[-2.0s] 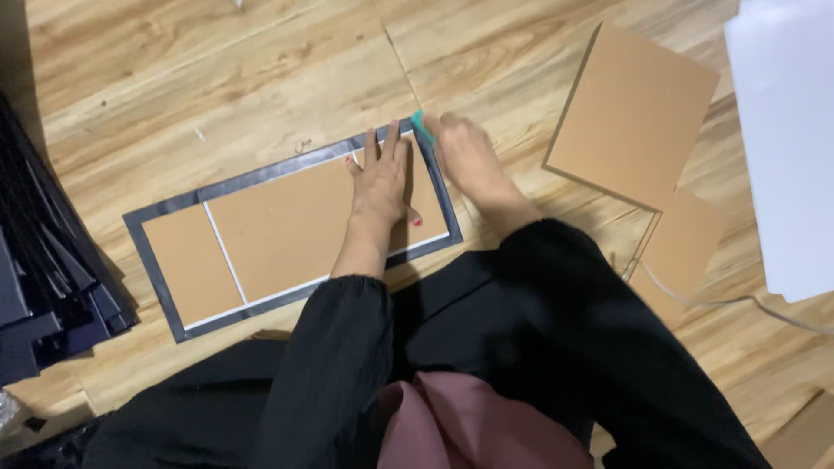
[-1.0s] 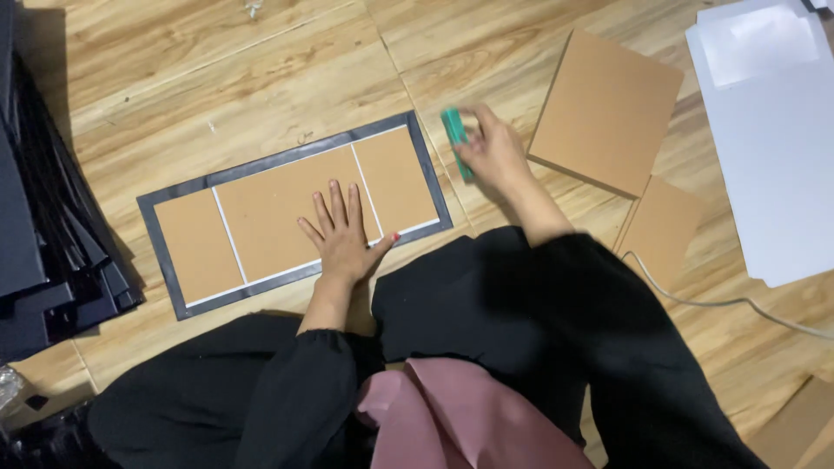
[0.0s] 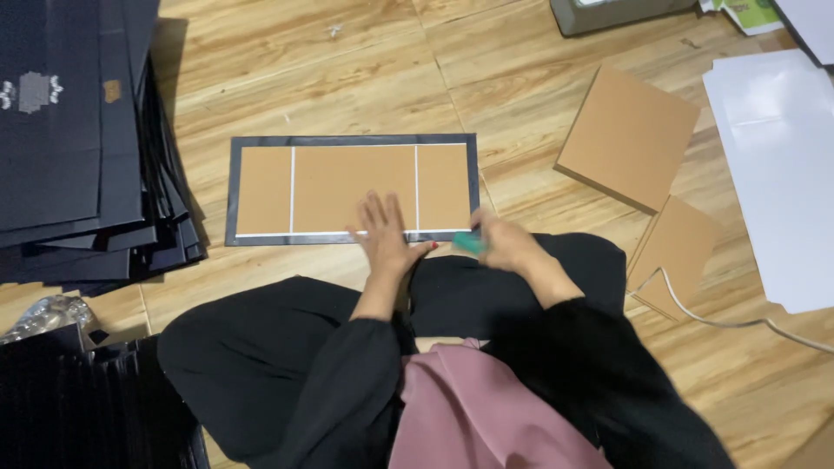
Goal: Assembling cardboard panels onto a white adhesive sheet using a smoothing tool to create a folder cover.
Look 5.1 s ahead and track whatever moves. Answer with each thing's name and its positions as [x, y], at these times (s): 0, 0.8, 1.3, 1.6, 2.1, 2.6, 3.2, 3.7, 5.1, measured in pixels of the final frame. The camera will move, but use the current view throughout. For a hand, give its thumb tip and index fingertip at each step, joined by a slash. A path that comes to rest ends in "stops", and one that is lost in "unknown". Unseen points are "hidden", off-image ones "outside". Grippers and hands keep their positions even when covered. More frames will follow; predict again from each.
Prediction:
green smoothing tool: [469, 242] [582, 206] stops
left hand: [429, 245]/[384, 195] [256, 182]/[247, 187] unknown
right hand: [485, 252]/[478, 224] [481, 189]/[490, 186] [488, 188]/[491, 175] [517, 162]/[525, 146] [588, 194]/[602, 153] [609, 190]/[623, 165] [756, 142]/[711, 138] [630, 153]/[626, 168] [572, 186]/[604, 153]

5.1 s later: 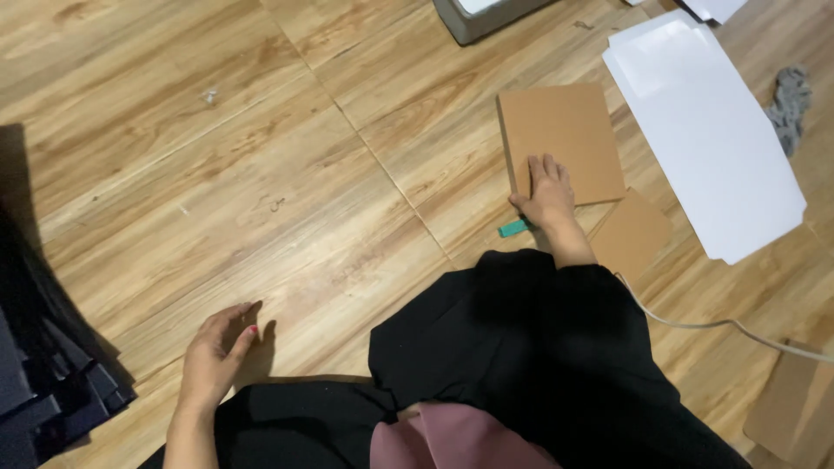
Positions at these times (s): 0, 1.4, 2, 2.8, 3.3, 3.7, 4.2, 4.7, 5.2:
white adhesive sheet: hidden [332, 145] [321, 148] [290, 244] [326, 233] stops
left hand: [252, 329]/[249, 306] [193, 257]/[231, 248] [340, 281]/[346, 280] [209, 379]/[127, 342] [225, 341]/[162, 302] [182, 336]/[162, 293] [177, 326]/[145, 297] [178, 346]/[150, 328] [183, 339]/[162, 323]
right hand: [511, 199]/[533, 157] [452, 144]/[436, 165] [372, 240]/[376, 238] [410, 171]/[399, 179] [468, 193]/[469, 185] [473, 187]/[472, 182] [502, 173]/[551, 138] [524, 182]/[547, 154] [551, 219]/[550, 190]

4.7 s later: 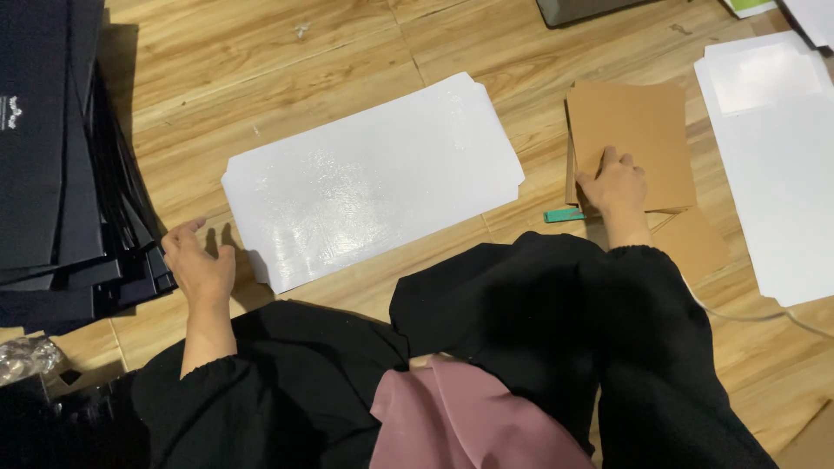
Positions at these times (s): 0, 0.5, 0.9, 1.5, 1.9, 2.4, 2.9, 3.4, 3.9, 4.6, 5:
large brown cardboard panel: [632, 146] [630, 145] [663, 110] [347, 140] [361, 154] [369, 164] stops
left hand: [223, 251]/[204, 229] [229, 247]/[214, 227] [234, 222]/[222, 209] [303, 207]/[292, 190] [316, 218]/[312, 205] [315, 224]/[306, 210] [320, 227]/[312, 211] [322, 229]/[313, 214] [323, 228]/[314, 215] [322, 224]/[313, 212] [321, 221]/[313, 212]
right hand: [578, 177]/[608, 153] [599, 215]/[605, 185] [738, 97]/[720, 116] [417, 153]/[411, 101] [429, 157]/[433, 137] [430, 166]/[434, 149] [436, 176]/[435, 159] stops

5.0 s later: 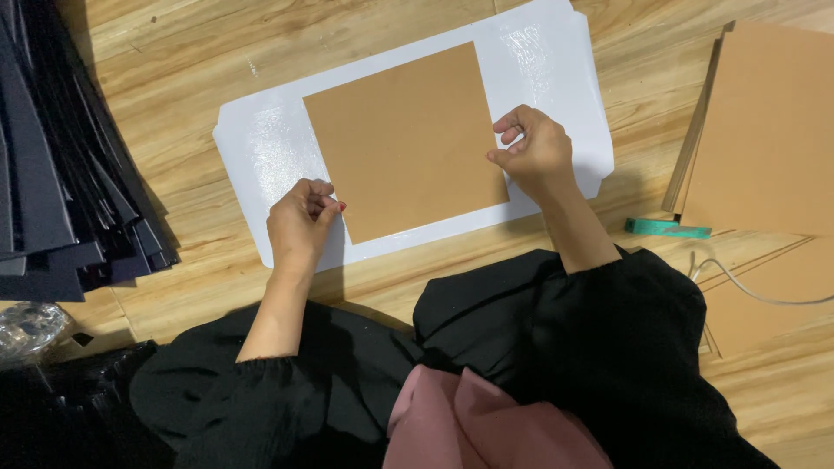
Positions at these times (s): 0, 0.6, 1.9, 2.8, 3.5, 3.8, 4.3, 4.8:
large brown cardboard panel: [407, 142] [406, 143] [406, 146] [366, 161] [364, 182] stops
narrow brown cardboard panel: [773, 292] [773, 292] [773, 292] [773, 292] [802, 307] outside [540, 147] [509, 144]
left hand: [340, 206]/[331, 194] [340, 206]/[330, 194] [332, 211]/[337, 145] [294, 195]/[308, 139] [437, 246]/[417, 181] [435, 249]/[418, 183] [502, 159]/[498, 152] [459, 183]/[443, 130]
right hand: [492, 156]/[500, 133] [495, 157]/[498, 135] [502, 158]/[478, 108] [758, 129]/[812, 103] [732, 283]/[810, 309] outside [604, 167]/[581, 126] [543, 170]/[545, 155]

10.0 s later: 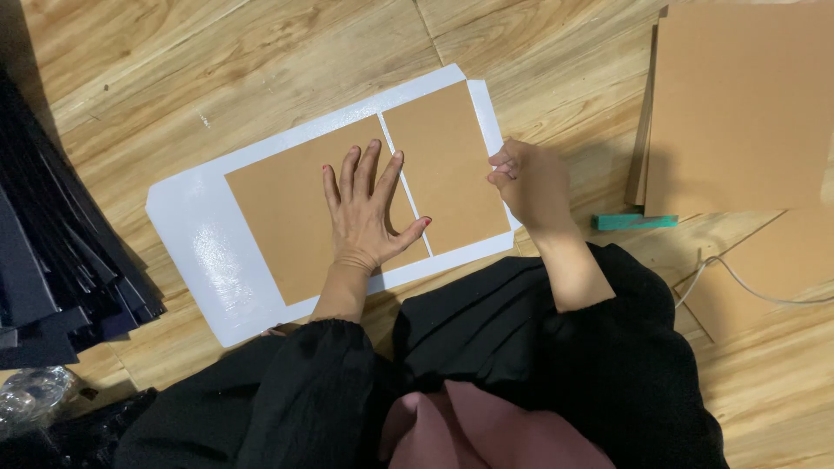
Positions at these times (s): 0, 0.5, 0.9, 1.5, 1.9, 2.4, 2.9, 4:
left hand: [428, 218]/[401, 153] [429, 219]/[401, 154] [429, 219]/[401, 155] [428, 221]/[400, 156] [427, 220]/[400, 156] [428, 218]/[388, 152] [399, 237]/[358, 129] [395, 240]/[358, 136]
right hand: [491, 176]/[493, 167] [493, 180]/[493, 168] [493, 179]/[492, 169] [492, 179]/[491, 169] [491, 178]/[491, 170] [449, 213]/[440, 148] [441, 241]/[415, 163] [439, 238]/[412, 164]

